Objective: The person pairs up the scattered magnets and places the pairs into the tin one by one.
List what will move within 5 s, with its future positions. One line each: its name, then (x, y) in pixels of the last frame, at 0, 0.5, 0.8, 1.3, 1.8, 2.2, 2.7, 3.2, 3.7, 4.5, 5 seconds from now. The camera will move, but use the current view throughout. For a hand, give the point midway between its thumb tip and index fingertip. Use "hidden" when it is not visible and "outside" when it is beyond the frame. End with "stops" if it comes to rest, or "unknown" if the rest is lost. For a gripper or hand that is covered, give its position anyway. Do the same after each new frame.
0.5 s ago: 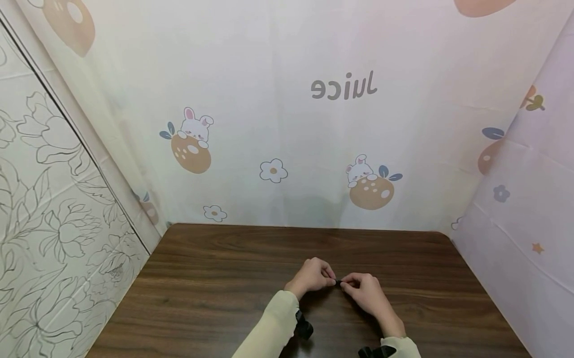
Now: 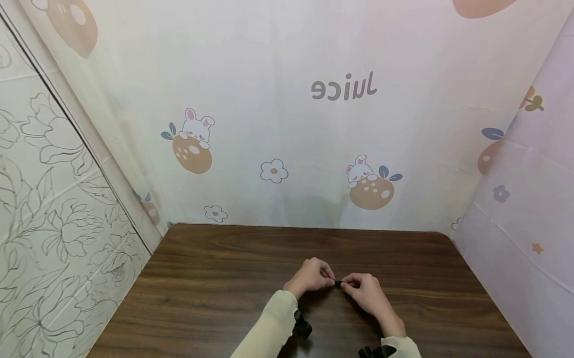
left hand: (343, 285) (340, 282) (337, 277) (323, 275) (306, 278) (300, 284) (299, 296) (302, 301) (301, 306) stops

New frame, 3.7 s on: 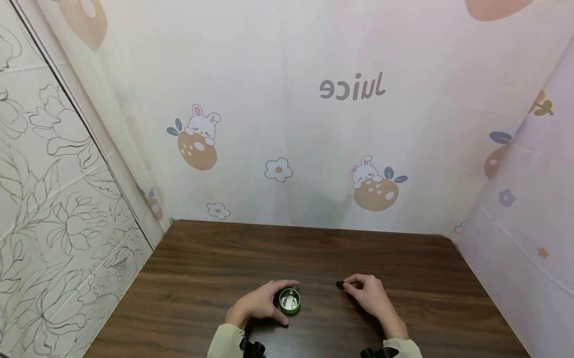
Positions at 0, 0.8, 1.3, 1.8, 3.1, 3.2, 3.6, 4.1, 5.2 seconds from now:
black magnet pair: (341, 284) (341, 284) (340, 285) (339, 285) (318, 288) (316, 289) (310, 291) (304, 295) (297, 308)
right hand: (353, 288) (353, 287) (353, 288) (351, 288) (330, 291) (328, 291) (321, 294) (315, 298) (312, 300)

